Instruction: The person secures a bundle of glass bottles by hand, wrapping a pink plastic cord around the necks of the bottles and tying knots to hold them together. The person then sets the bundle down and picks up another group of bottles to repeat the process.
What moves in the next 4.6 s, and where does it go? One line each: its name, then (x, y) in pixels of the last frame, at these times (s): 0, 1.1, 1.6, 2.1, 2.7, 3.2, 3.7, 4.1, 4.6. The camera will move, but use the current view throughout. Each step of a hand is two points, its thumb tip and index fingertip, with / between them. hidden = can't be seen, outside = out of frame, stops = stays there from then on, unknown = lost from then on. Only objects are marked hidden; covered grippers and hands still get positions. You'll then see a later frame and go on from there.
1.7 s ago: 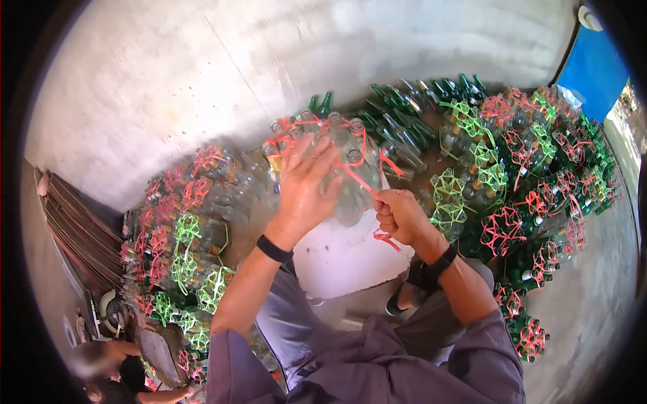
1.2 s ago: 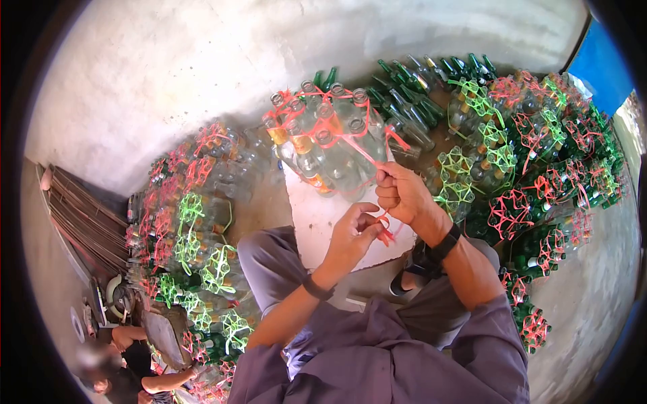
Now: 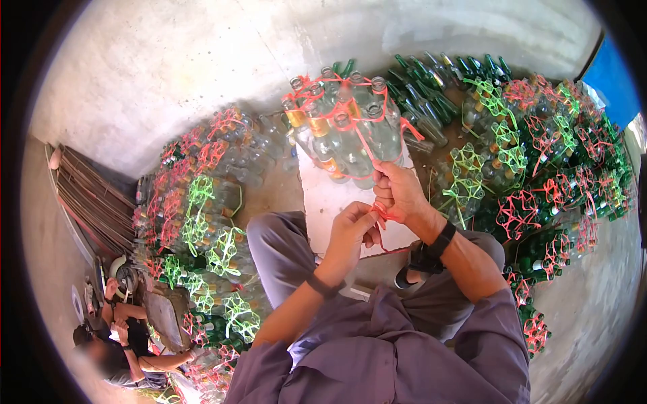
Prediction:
pink plastic cord: (380, 212) (372, 214) (376, 217) (378, 219) (359, 215) (358, 216) (360, 227) (351, 211) (356, 190)
left hand: (375, 213)/(375, 216) (366, 215)/(358, 217) (367, 214)/(364, 218) (372, 222)/(373, 217) (345, 215)/(342, 211) (345, 215)/(339, 213) (353, 223)/(351, 220) (339, 212)/(339, 213) (342, 185)/(341, 188)

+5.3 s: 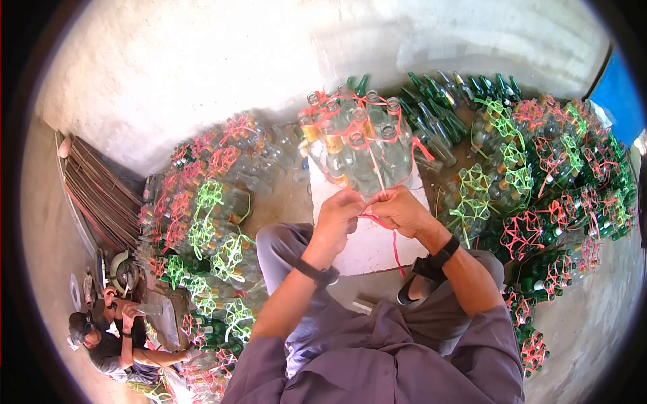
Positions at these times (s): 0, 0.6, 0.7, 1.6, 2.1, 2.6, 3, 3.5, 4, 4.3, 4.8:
pink plastic cord: (368, 214) (372, 208) (372, 208) (374, 194) (371, 200) (373, 199) (374, 203) (356, 217) stops
left hand: (362, 204)/(356, 204) (362, 213)/(363, 207) (361, 213)/(362, 207) (360, 201)/(358, 204) (357, 204)/(359, 204) (353, 204)/(355, 201) (363, 211)/(362, 206) (336, 214)/(340, 214) (345, 211)/(348, 212) (350, 216)/(347, 215) (343, 211)/(341, 211)
right hand: (367, 209)/(370, 210) (371, 202)/(374, 206) (371, 201)/(373, 205) (368, 198)/(363, 195) (367, 201)/(369, 201) (373, 193)/(374, 204) (369, 199)/(369, 207) (366, 202)/(368, 205) (361, 216)/(362, 217) (372, 213)/(377, 218) (373, 209)/(381, 216)

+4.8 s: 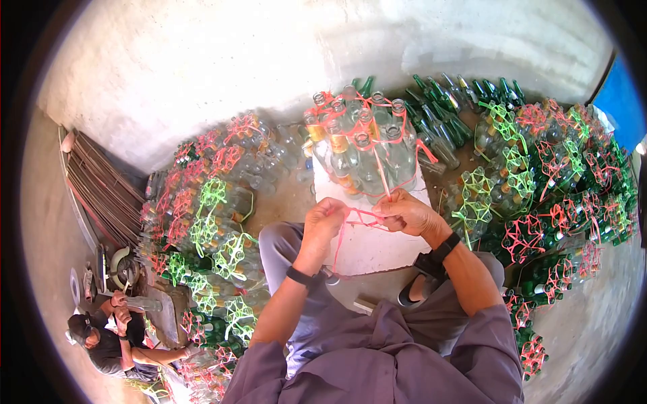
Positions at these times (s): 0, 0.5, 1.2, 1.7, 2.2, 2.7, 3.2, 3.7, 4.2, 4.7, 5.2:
pink plastic cord: (360, 216) (367, 222) (359, 220) (369, 222) (354, 220) (366, 227) (350, 217) (377, 230) (365, 230) (334, 244) (372, 209)
left hand: (347, 210)/(345, 210) (355, 225)/(350, 227) (332, 214)/(344, 217) (363, 222)/(365, 215) (326, 200)/(330, 200) (359, 224)/(360, 211) (307, 197)/(311, 196) (320, 214)/(315, 191) (336, 217)/(343, 218) (241, 204)/(245, 195) (357, 203)/(361, 191)
right hand: (377, 209)/(385, 215) (379, 205)/(389, 216) (381, 205)/(390, 214) (370, 211)/(378, 219) (371, 215)/(386, 220) (368, 215)/(380, 221) (369, 220)/(375, 226) (367, 220)/(372, 226) (365, 225)/(368, 228) (369, 218)/(373, 226) (364, 215)/(368, 228)

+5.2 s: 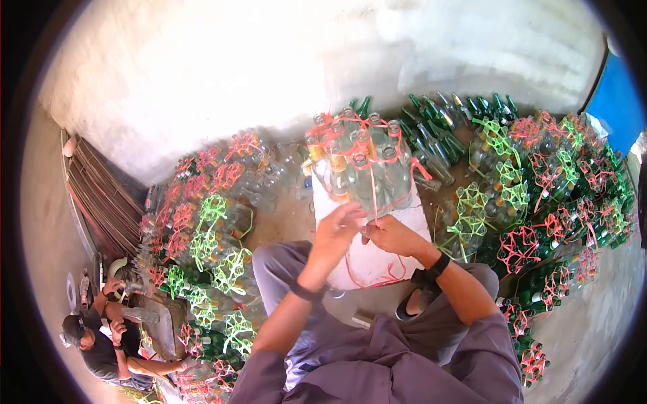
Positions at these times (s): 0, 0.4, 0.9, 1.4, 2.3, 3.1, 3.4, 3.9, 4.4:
pink plastic cord: (369, 224) (376, 227) (397, 205) (399, 210) (407, 211) (409, 201) (411, 204) (397, 213) (396, 209)
left hand: (355, 219)/(359, 207) (376, 202)/(380, 202) (398, 215)/(401, 221) (373, 163)/(382, 134) (371, 165)/(382, 151) (346, 186)/(337, 157) (341, 180)/(313, 166) (330, 161)/(318, 147) (369, 154)/(376, 132)
right hand: (362, 230)/(365, 243) (377, 238)/(379, 240) (385, 175)/(377, 178) (388, 166)/(383, 175) (396, 152)/(399, 154) (402, 154)/(399, 158) (403, 156)/(403, 163) (396, 166)/(404, 177) (395, 159)/(401, 174)

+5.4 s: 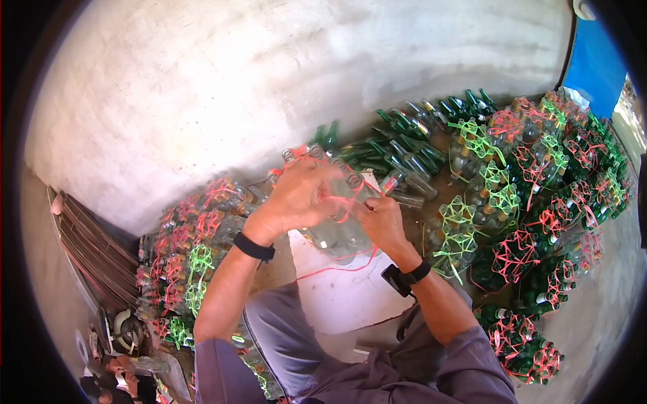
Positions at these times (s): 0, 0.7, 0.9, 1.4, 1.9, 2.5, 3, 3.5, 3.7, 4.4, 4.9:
bundle of clear glass bottles: (332, 204) (329, 203) (329, 203) (329, 203) (327, 204) (315, 205) (310, 203) (316, 206) (323, 203) (331, 201) (340, 202)
pink plastic cord: (354, 205) (335, 196) (333, 194) (347, 201) (372, 196) (369, 204) (364, 189) (389, 205) (386, 205) (362, 208) (362, 225)
left hand: (331, 202)/(341, 179) (303, 189)/(308, 182) (302, 181)/(309, 178) (310, 179)/(314, 174) (351, 218)/(342, 184) (347, 216)/(335, 181) (345, 218)/(335, 180) (347, 220)/(333, 184) (333, 239)/(305, 203) (309, 221)/(305, 200) (291, 222)/(290, 210)
right hand: (354, 204)/(371, 220) (351, 205)/(352, 206) (351, 205)/(350, 205) (360, 202)/(361, 207) (369, 199)/(380, 206) (369, 188)/(376, 188) (349, 166)/(353, 165) (362, 170)/(364, 178) (364, 171)/(368, 177) (364, 205)/(374, 215) (367, 226)/(370, 225)

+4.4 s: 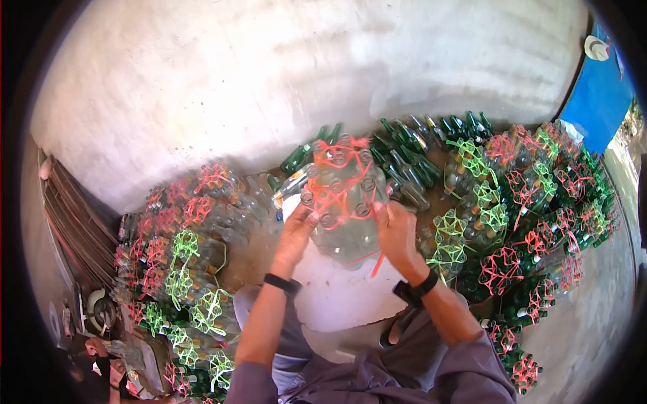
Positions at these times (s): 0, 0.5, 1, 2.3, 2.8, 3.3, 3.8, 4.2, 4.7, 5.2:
bundle of clear glass bottles: (346, 197) (356, 199) (363, 199) (361, 204) (362, 202) (364, 204) (363, 209) (363, 209) (355, 207) (352, 204)
pink plastic cord: (375, 207) (374, 224) (375, 220) (375, 227) (374, 225) (375, 226) (374, 224) (385, 244) (381, 242) (369, 256)
left hand: (320, 215)/(315, 194) (304, 213)/(304, 201) (368, 227)/(371, 205) (366, 224)/(373, 222) (373, 223)/(374, 220) (371, 217)/(371, 213) (356, 190)/(363, 191) (380, 261)/(388, 258) (413, 291)/(424, 290) (388, 301)/(402, 301)
right hand: (378, 205)/(386, 216) (379, 225)/(382, 224) (380, 215)/(384, 224) (366, 213)/(383, 229) (367, 215)/(383, 227) (370, 217)/(386, 232) (390, 227)/(399, 231) (372, 263)/(377, 238) (350, 266)/(373, 240) (346, 265)/(369, 246)

